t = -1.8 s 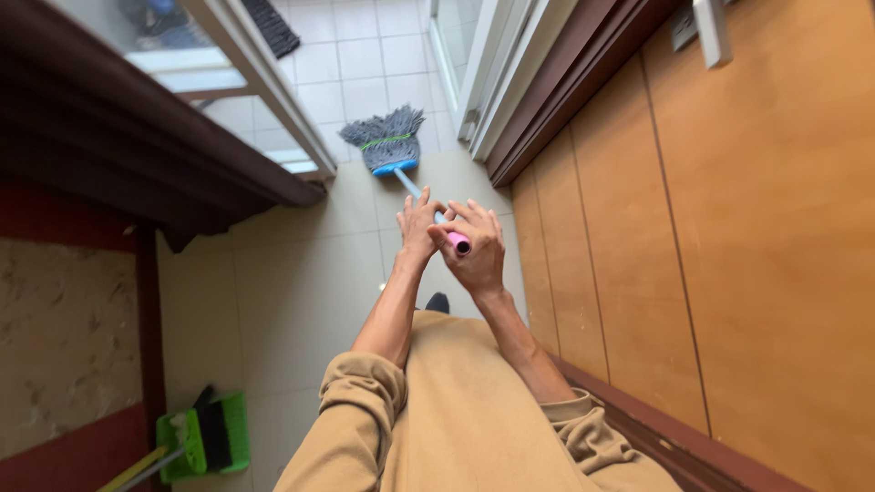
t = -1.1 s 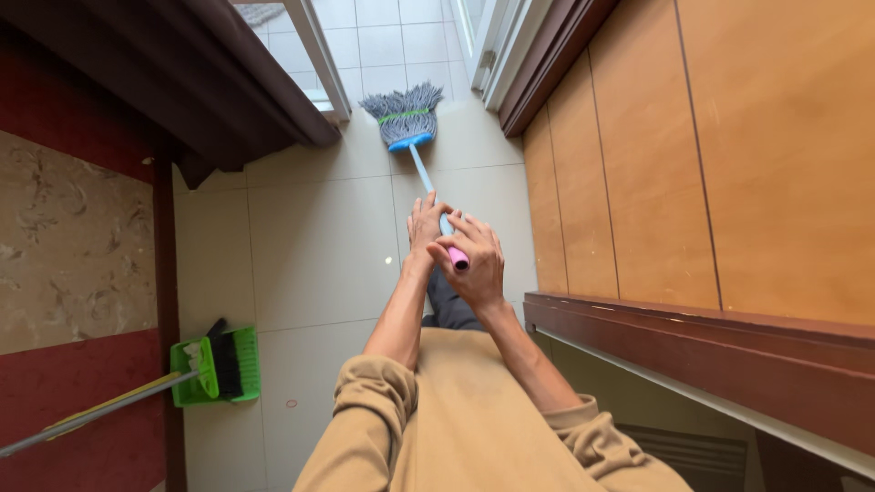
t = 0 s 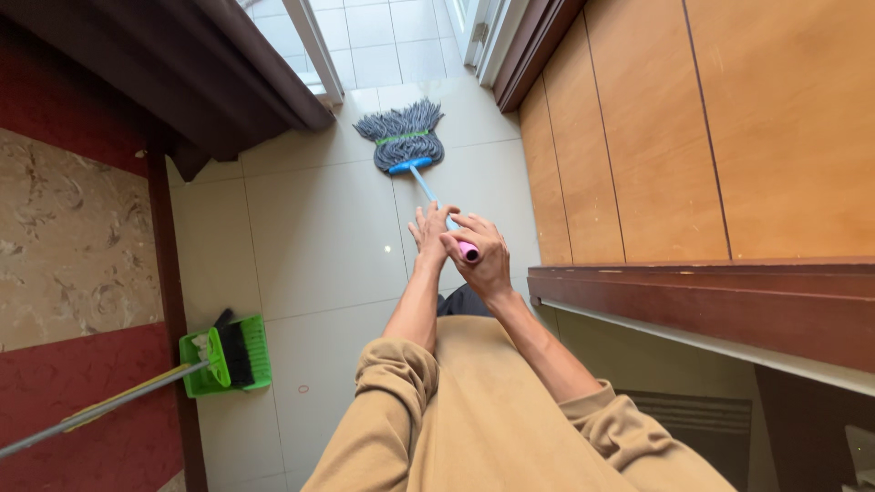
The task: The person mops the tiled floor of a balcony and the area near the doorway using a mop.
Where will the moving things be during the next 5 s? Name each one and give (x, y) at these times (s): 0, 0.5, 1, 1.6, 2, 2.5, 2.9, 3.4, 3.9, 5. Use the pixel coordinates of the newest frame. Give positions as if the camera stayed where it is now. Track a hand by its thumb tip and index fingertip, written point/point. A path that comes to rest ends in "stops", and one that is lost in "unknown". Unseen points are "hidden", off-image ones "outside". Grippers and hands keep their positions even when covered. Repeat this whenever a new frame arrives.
gray string mop with blue handle: (413, 169) (406, 173) (412, 182) (417, 167) (412, 150) (413, 168) (422, 191) (421, 190) (411, 161) (424, 188)
left hand: (461, 227)/(457, 210) (452, 218)/(447, 210) (468, 222)/(460, 205) (471, 214)/(463, 194) (461, 203)/(452, 186) (473, 213)/(465, 211) (487, 223)/(481, 211) (471, 222)/(460, 206) (467, 213)/(456, 209) (476, 229)/(472, 216)
right hand: (443, 241)/(448, 235) (422, 248)/(432, 240) (439, 235)/(450, 227) (450, 223)/(450, 208) (437, 213)/(439, 199) (443, 244)/(456, 227) (456, 237)/(467, 227) (458, 230)/(457, 213) (445, 235)/(445, 218) (464, 239)/(467, 229)

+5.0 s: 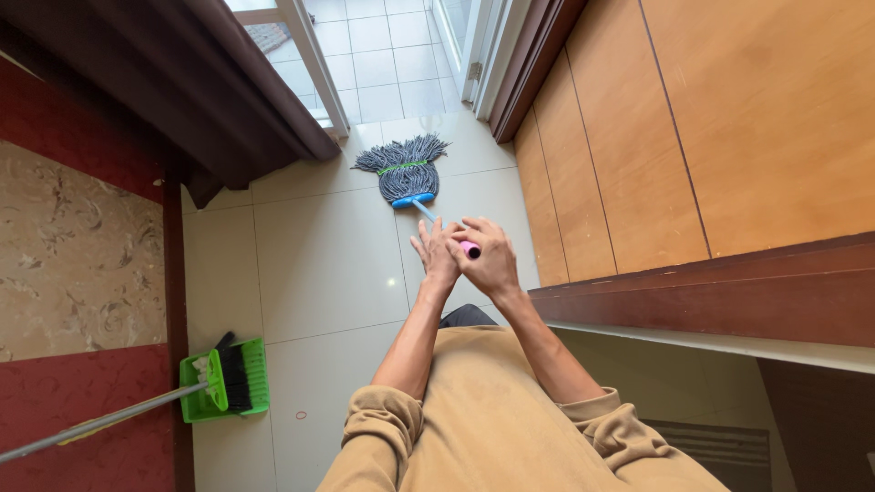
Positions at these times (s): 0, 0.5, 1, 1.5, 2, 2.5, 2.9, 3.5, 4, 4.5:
gray string mop with blue handle: (416, 202) (409, 181) (400, 155) (397, 152) (407, 171) (409, 185) (402, 176) (398, 166) (405, 172) (410, 197)
left hand: (466, 244)/(463, 231) (454, 233)/(450, 221) (450, 213)/(444, 210) (457, 216)/(443, 208) (460, 213)/(452, 209) (454, 220)/(450, 210) (447, 221)/(439, 207) (450, 230)/(442, 221) (459, 230)/(456, 222) (458, 234)/(456, 229)
right hand: (451, 246)/(455, 237) (439, 242)/(435, 225) (429, 224)/(429, 210) (421, 232)/(434, 213) (425, 223)/(443, 213) (430, 216)/(436, 207) (422, 216)/(422, 205) (422, 250)/(430, 232) (432, 241)/(445, 226) (434, 238)/(442, 235)

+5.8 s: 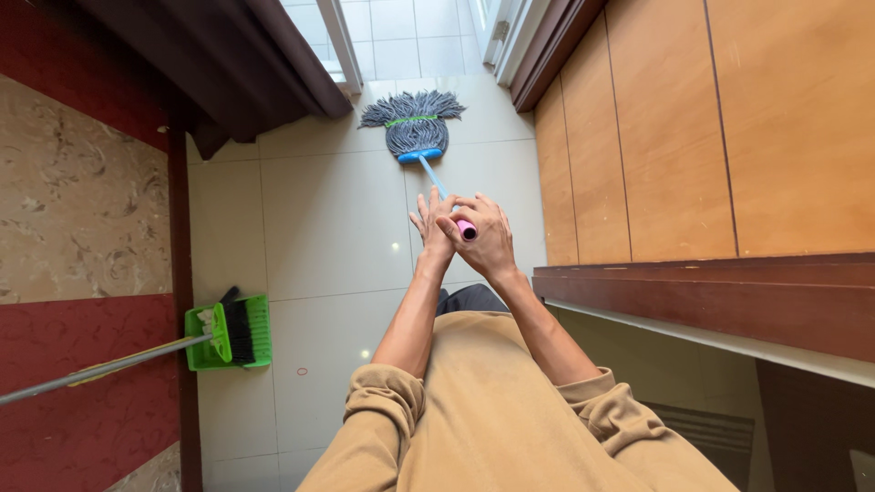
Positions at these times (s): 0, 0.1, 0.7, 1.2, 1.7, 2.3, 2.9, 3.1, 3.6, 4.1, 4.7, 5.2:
gray string mop with blue handle: (422, 160) (423, 157) (420, 131) (416, 100) (415, 99) (442, 126) (480, 164) (485, 145) (490, 113) (499, 78) (512, 86) (507, 114)
left hand: (467, 213)/(462, 201) (467, 216)/(462, 203) (465, 202)/(462, 187) (457, 170)/(451, 154) (463, 173)/(454, 162) (507, 198)/(491, 168) (514, 213)/(517, 203) (523, 212)/(522, 204) (522, 190)/(520, 180) (536, 153)/(532, 144) (540, 159)/(528, 140) (548, 163)/(540, 152)
right hand: (438, 223)/(451, 221) (437, 222)/(448, 221) (443, 207)/(445, 197) (430, 167)/(433, 159) (431, 181)/(446, 166) (475, 202)/(491, 193) (513, 210)/(520, 197) (511, 217)/(518, 204) (509, 186)/(514, 174) (529, 150)/(532, 139) (535, 157)/(545, 142) (557, 156)/(565, 148)

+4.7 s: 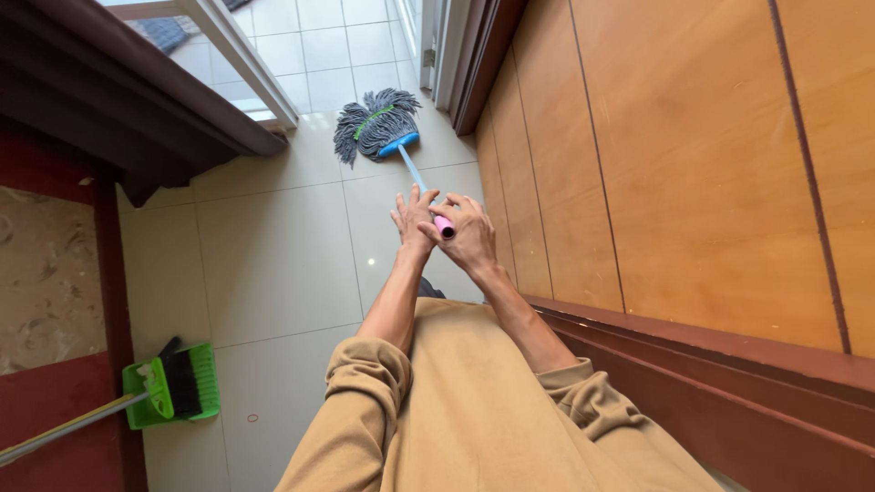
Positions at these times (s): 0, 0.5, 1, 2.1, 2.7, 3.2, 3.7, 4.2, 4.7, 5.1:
gray string mop with blue handle: (401, 148) (391, 181) (391, 189) (386, 166) (385, 183) (379, 161) (372, 138) (376, 149) (378, 175) (378, 185)
left hand: (447, 211)/(435, 191) (452, 217)/(444, 206) (450, 207)/(447, 208) (448, 220)/(435, 210) (449, 213)/(442, 206) (431, 190)/(430, 184) (432, 202)/(425, 189) (438, 202)/(430, 199) (439, 207)/(430, 208) (431, 209)/(427, 208)
right hand: (418, 227)/(431, 208) (425, 234)/(442, 219) (433, 225)/(436, 213) (425, 245)/(435, 228) (427, 218)/(437, 212) (423, 188)/(423, 186) (415, 211)/(419, 200) (412, 229)/(422, 213) (403, 235)/(417, 222) (413, 223)/(413, 216)

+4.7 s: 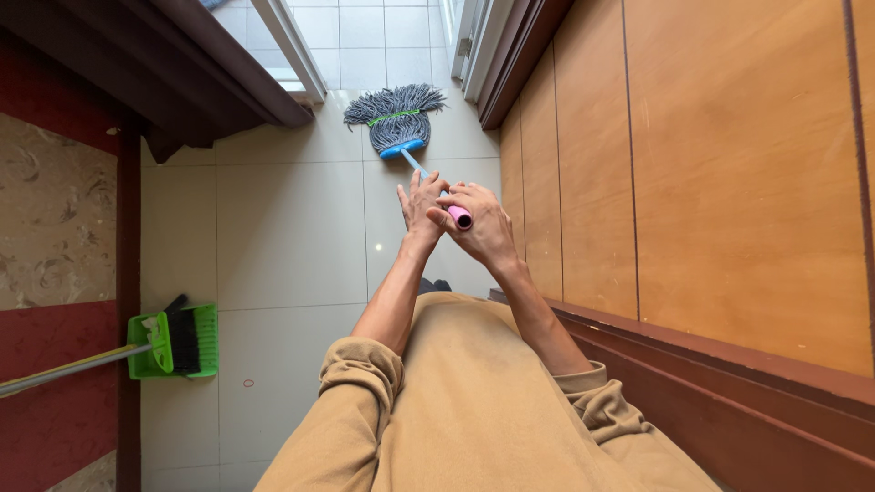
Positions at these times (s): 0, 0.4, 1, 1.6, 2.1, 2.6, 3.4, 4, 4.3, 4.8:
gray string mop with blue handle: (405, 153) (403, 163) (400, 149) (389, 120) (385, 131) (377, 150) (358, 232) (358, 273) (357, 273) (353, 249)
left hand: (460, 193)/(451, 194) (451, 195)/(447, 194) (451, 178)/(449, 170) (451, 177)/(443, 176) (450, 196)/(440, 193) (441, 218)/(432, 217) (422, 286)/(414, 284) (425, 320)/(417, 316) (417, 323)/(410, 315) (418, 302)/(410, 295)
right hand: (425, 214)/(439, 203) (435, 204)/(435, 197) (441, 174)/(440, 166) (432, 192)/(436, 178) (422, 220)/(432, 202) (404, 251)/(417, 232) (373, 338)/(389, 316) (379, 379)/(396, 345) (386, 374)/(394, 337) (387, 347)/(399, 308)

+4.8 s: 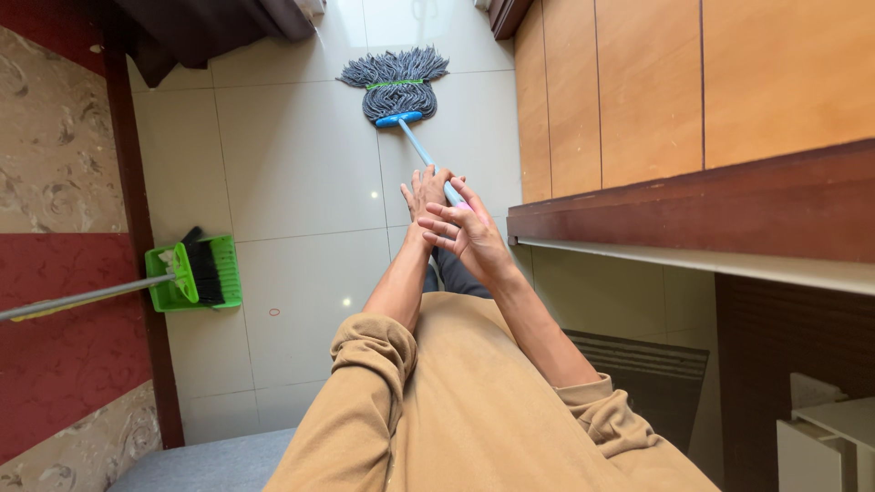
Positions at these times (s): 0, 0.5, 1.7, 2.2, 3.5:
gray string mop with blue handle: (402, 123) (396, 61) (394, 15) (401, 69) (395, 65)
left hand: (464, 187)/(454, 182) (458, 124)/(447, 123) (457, 103)/(448, 101) (467, 148)/(456, 146) (448, 144)/(442, 138)
right hand: (453, 208)/(455, 180) (450, 125)/(447, 105) (436, 114)/(448, 92) (440, 176)/(448, 139) (430, 161)/(428, 141)

